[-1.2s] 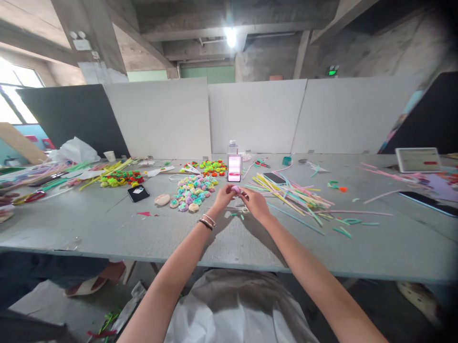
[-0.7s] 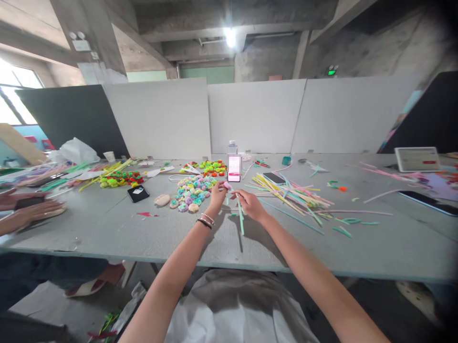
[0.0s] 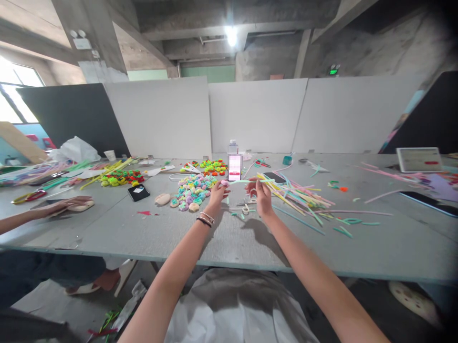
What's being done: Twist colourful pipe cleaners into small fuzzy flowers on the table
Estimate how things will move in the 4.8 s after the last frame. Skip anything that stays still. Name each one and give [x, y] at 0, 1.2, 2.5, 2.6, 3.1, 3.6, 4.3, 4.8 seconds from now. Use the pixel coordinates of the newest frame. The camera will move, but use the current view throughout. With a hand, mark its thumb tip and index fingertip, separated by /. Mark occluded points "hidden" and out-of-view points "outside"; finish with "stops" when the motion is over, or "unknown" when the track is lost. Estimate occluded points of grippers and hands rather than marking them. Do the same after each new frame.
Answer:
pink pipe-cleaner flower with mint green stem: [226, 184] [234, 188] [240, 190] [240, 190] [228, 187] [228, 186] [235, 189] [238, 188]
left hand: [228, 185]/[227, 181] [235, 189]/[238, 185] [239, 187]/[237, 189] [239, 187]/[237, 188] [228, 179]/[231, 184] [229, 185]/[227, 181] [235, 184]/[236, 181] [237, 183]/[239, 182]
right hand: [257, 180]/[247, 182] [240, 194]/[243, 200] [238, 191]/[236, 188] [238, 191]/[236, 188] [237, 193]/[239, 194] [242, 186]/[240, 192] [244, 195]/[238, 194] [244, 193]/[238, 191]

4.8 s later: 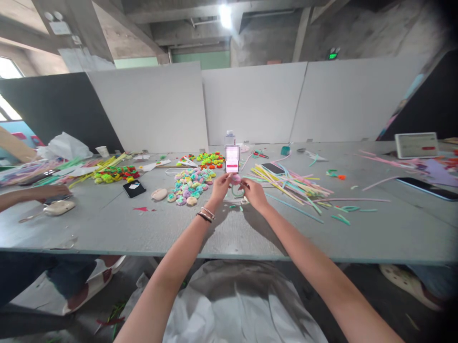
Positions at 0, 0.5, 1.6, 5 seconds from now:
pink pipe-cleaner flower with mint green stem: [235, 180] [237, 179] [237, 183] [242, 193]
right hand: [242, 185]/[236, 183] [241, 182]/[240, 178] [234, 185]/[231, 181] [240, 187]/[242, 192]

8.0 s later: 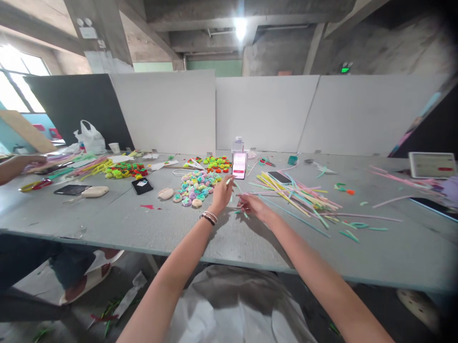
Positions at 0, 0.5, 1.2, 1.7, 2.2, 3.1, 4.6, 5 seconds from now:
pink pipe-cleaner flower with mint green stem: [242, 199] [250, 192] [241, 186] [237, 192] [238, 193] [234, 197] [240, 191] [238, 188]
left hand: [233, 180]/[235, 178] [252, 193]/[252, 187] [245, 184]/[244, 187] [243, 189]/[242, 187] [245, 186]/[243, 187] [243, 183]/[240, 190] unknown
right hand: [240, 196]/[240, 198] [251, 183]/[246, 186] [243, 190]/[241, 197] [238, 197]/[239, 202] [238, 196]/[236, 200] [234, 202]/[232, 207] [241, 192]/[239, 197] [253, 182]/[250, 184]

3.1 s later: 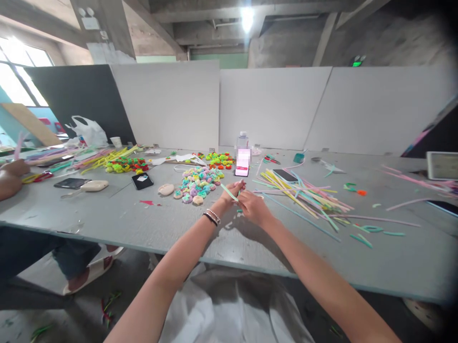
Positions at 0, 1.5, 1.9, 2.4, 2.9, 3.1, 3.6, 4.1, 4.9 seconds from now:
pink pipe-cleaner flower with mint green stem: [237, 195] [244, 189] [241, 186] [244, 183] [249, 186] stops
right hand: [237, 201]/[235, 206] [245, 191]/[242, 196] [258, 180]/[255, 182] [250, 184]/[254, 181] [252, 182]/[249, 188] stops

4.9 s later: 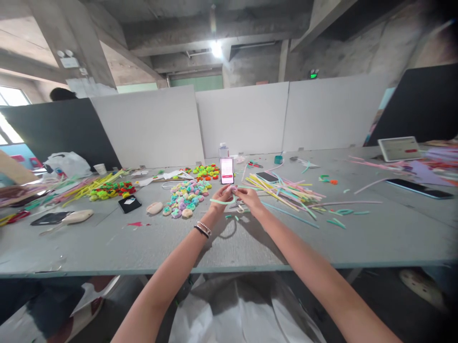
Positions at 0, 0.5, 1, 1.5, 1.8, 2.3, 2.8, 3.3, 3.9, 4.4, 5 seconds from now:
left hand: [233, 189]/[232, 186] [233, 189]/[233, 190] [234, 191]/[233, 191] [230, 187]/[231, 188] [233, 190]/[235, 189] [234, 190]/[236, 188] [233, 187]/[234, 185] [233, 190]/[229, 182] [234, 192]/[231, 185] [226, 185]/[224, 181] [226, 184]/[229, 184]

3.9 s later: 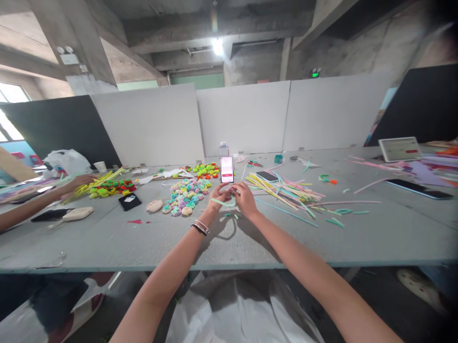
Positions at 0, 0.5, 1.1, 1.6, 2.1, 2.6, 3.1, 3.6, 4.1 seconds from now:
left hand: [234, 190]/[231, 183] [226, 184]/[224, 180] [225, 182]/[229, 183] [228, 183]/[229, 185] [232, 187]/[234, 183] [232, 184]/[228, 180] [234, 186]/[233, 189] [233, 191]/[235, 191] [230, 189]/[229, 191]
right hand: [232, 189]/[227, 189] [231, 184]/[231, 196] [227, 191]/[230, 197] [231, 189]/[232, 188] [233, 186]/[233, 193] [230, 193]/[231, 178] [234, 193]/[231, 183] [231, 195]/[229, 187] [231, 194]/[227, 186]

